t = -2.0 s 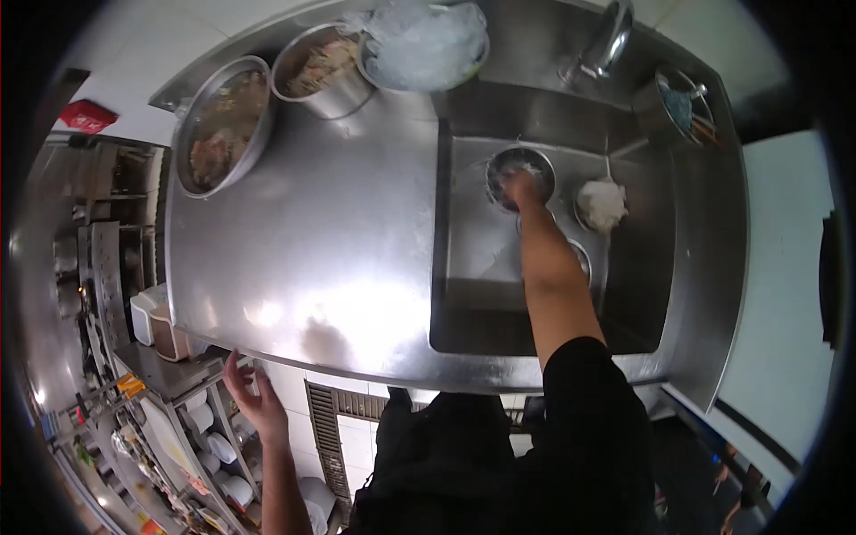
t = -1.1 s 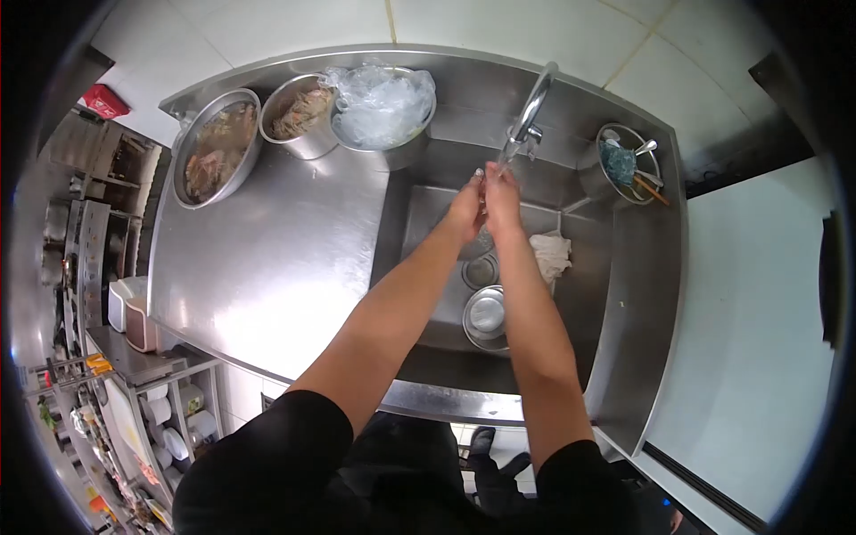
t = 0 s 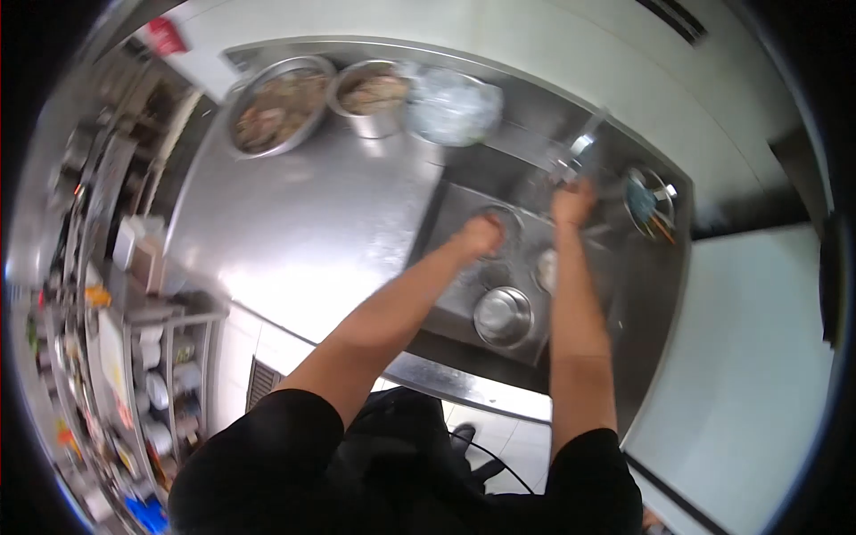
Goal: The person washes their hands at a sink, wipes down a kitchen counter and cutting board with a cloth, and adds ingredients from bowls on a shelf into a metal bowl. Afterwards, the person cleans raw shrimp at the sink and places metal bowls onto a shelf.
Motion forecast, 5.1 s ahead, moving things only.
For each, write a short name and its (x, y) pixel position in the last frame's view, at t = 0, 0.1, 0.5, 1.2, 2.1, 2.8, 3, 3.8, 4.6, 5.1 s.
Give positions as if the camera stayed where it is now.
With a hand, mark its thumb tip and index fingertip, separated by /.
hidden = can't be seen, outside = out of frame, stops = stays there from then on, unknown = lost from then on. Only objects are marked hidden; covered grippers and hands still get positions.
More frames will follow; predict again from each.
left hand: (497, 239)/(500, 240) (477, 258)/(476, 255) (439, 275)/(434, 267) (235, 401)/(234, 395) (296, 511)/(300, 510) (281, 521)/(284, 521) (270, 521)/(276, 519) outside outside outside
right hand: (566, 183)/(571, 178) (571, 176)/(573, 172) (580, 177)/(574, 185) (421, 237)/(427, 227) (215, 368)/(216, 366) (158, 465)/(158, 465) (163, 460)/(164, 459) outside/(194, 534) outside outside

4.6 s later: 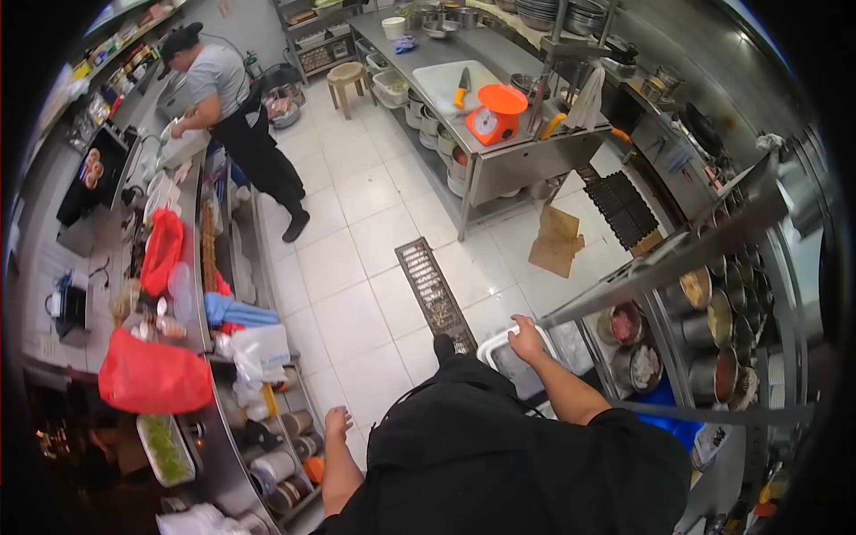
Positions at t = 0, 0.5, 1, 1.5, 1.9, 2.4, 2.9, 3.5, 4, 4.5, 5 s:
purple and blue cloth: (404, 44) (404, 44) (404, 44) (404, 44) (405, 38) (423, 58) (498, 52) (550, 91) (454, 50) (528, 83) (445, 61)
left hand: (343, 405)/(345, 405) (333, 304)/(334, 308) (331, 220)/(332, 225) (331, 106)/(330, 110) (319, 92)/(318, 97) (346, 48)/(346, 50) (419, 23)/(418, 31) (433, 22)/(437, 28) (406, 20)/(409, 25) (382, 80)/(384, 85) (406, 75)/(412, 78)
right hand: (512, 333)/(515, 317) (454, 186)/(459, 184) (405, 100)/(409, 96) (402, 44)/(408, 40) (391, 38)/(396, 33) (410, 53)/(415, 47) (483, 44)/(492, 42) (541, 74)/(551, 80) (449, 46)/(448, 41) (523, 68)/(530, 66) (436, 56)/(438, 51)

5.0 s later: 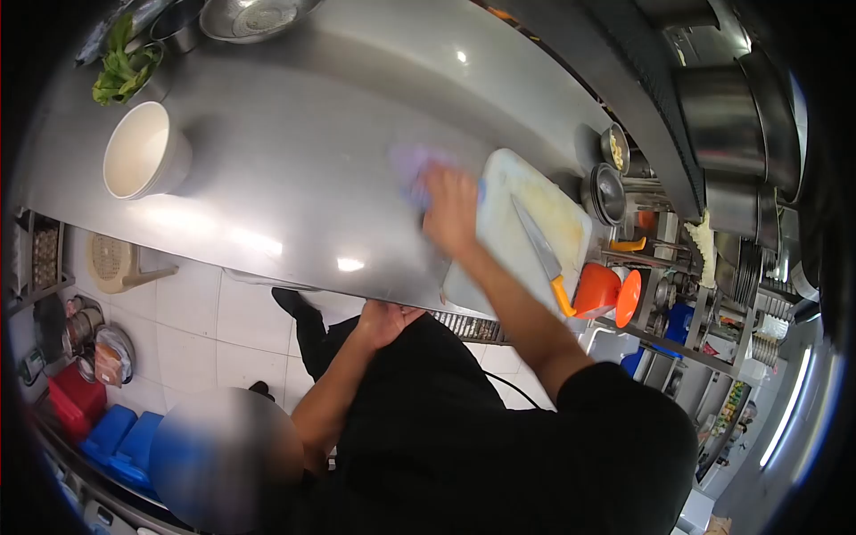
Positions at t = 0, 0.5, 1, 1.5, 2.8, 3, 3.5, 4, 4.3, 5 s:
purple and blue cloth: (423, 174) (443, 124) (319, 286) (551, 358) (582, 349) (588, 339) (619, 224) (579, 276) (567, 285) (567, 347)
stack of small steel bowls: (606, 194) (606, 194) (606, 194) (606, 194) (606, 194) (603, 193) (594, 244) (494, 382) (529, 353) (539, 350)
left hand: (385, 279)/(411, 281) (329, 298)/(347, 295) (264, 319)/(271, 324) (523, 342)/(516, 326) (604, 185)/(585, 180) (589, 184)/(580, 182) (567, 236)/(557, 229) (477, 392)/(467, 382) (516, 357)/(507, 349) (531, 351)/(523, 342)
right hand: (440, 206)/(425, 180) (452, 121)/(456, 100) (327, 318)/(316, 305) (560, 382)/(569, 370) (597, 355)/(598, 348) (601, 349)/(606, 340) (626, 243)/(624, 232) (592, 273)/(585, 270) (574, 276)/(567, 267) (579, 366)/(579, 353)

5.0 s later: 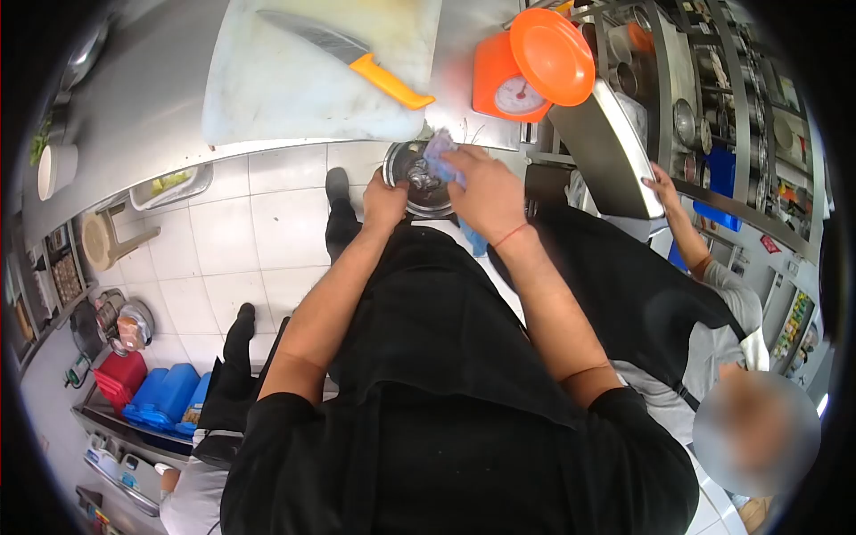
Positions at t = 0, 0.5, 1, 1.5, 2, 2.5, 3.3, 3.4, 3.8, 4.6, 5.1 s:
purple and blue cloth: (445, 159) (432, 195) (440, 140) (446, 67) (463, 107) (463, 107) (463, 107) (463, 107) (463, 107) (463, 107) (449, 94)
stack of small steel bowls: (421, 179) (423, 178) (416, 178) (431, 198) (544, 252) (609, 250) (634, 206) (639, 209) (645, 216) (485, 278) (388, 328)
left hand: (404, 183)/(397, 174) (402, 184)/(396, 173) (396, 175)/(392, 161) (408, 190)/(408, 174) (523, 229)/(527, 219) (608, 238)/(607, 229) (635, 196)/(635, 181) (638, 199)/(640, 183) (642, 211)/(642, 191) (470, 290)/(467, 285) (396, 345)/(383, 341)
right hand: (456, 182)/(446, 158) (440, 206)/(436, 185) (445, 173)/(435, 153) (434, 88)/(435, 61) (575, 276)/(562, 274) (626, 276)/(637, 270) (635, 227)/(632, 225) (634, 226)/(631, 224) (645, 223)/(641, 218) (625, 229)/(625, 212) (461, 124)/(458, 80)

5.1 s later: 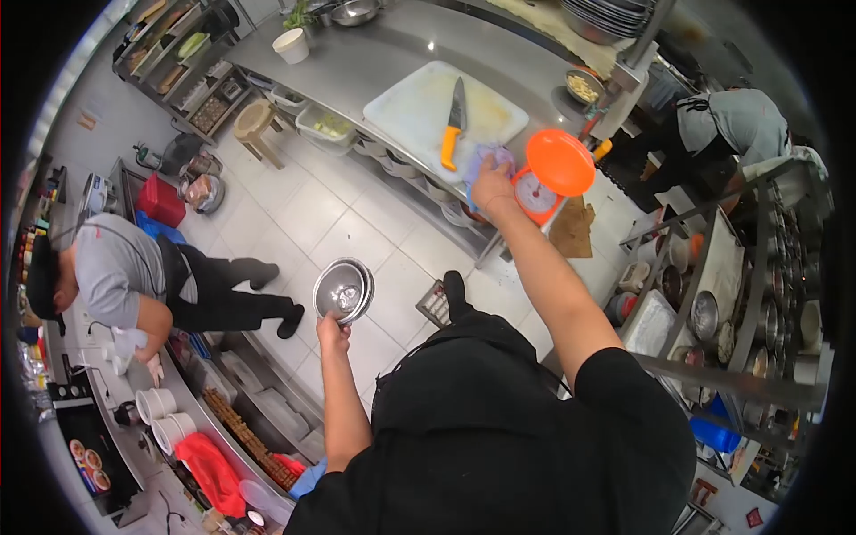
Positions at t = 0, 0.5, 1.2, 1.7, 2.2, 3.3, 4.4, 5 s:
purple and blue cloth: (487, 166) (488, 162) (412, 74) (417, 87) (369, 83) (374, 99) (377, 66) (402, 83)
knife with orange handle: (455, 123) (455, 123) (455, 123) (461, 107) (406, 106) (392, 114) (366, 85) (412, 115)
stack of small steel bowls: (344, 290) (310, 129) (342, 58) stops
left hand: (336, 314)/(332, 307) (298, 150)/(300, 151) (320, 64)/(321, 76) (404, 97)/(422, 77) (374, 78)/(380, 77) (373, 90)/(378, 96) (386, 57)/(389, 60) (407, 73)/(408, 78)
right hand: (481, 181)/(494, 157) (487, 163)/(494, 149) (405, 74)/(432, 64) (444, 129)/(461, 119) (381, 121)/(395, 122) (375, 118)/(377, 129) (364, 81)/(362, 95) (402, 118)/(403, 130)

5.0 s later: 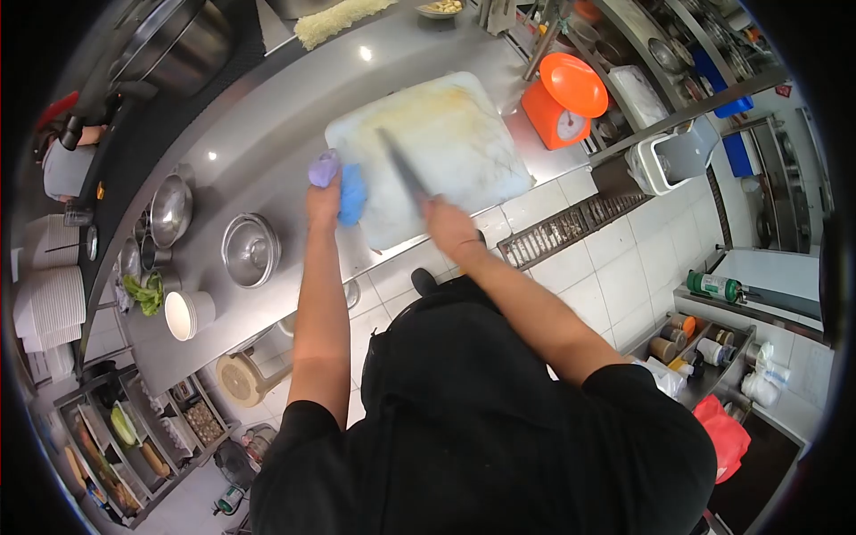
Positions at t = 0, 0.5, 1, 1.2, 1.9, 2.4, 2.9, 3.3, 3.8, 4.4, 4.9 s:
purple and blue cloth: (338, 183) (329, 173) (328, 167) (324, 169) (333, 187) (339, 204) (339, 214) (343, 218) (342, 232) (262, 204) (261, 189)
knife with orange handle: (416, 190) (443, 157) (467, 146) (364, 201) (466, 162) (485, 179) (458, 207) (401, 263) (364, 260) (316, 302) (413, 159)
left hand: (339, 169)/(336, 172) (322, 156)/(322, 155) (321, 151)/(324, 154) (318, 156)/(320, 160) (328, 171)/(329, 172) (334, 191)/(333, 188) (339, 204)/(334, 201) (339, 207)/(334, 204) (341, 218)/(335, 213) (264, 195)/(265, 183) (265, 173)/(257, 165)
right hand: (429, 203)/(437, 210) (447, 171)/(455, 182) (464, 160)/(470, 170) (375, 200)/(385, 207) (469, 179)/(473, 187) (487, 192)/(489, 203) (467, 227)/(467, 231) (411, 269)/(413, 268) (366, 271)/(376, 272) (330, 320)/(349, 318) (446, 189)/(437, 165)

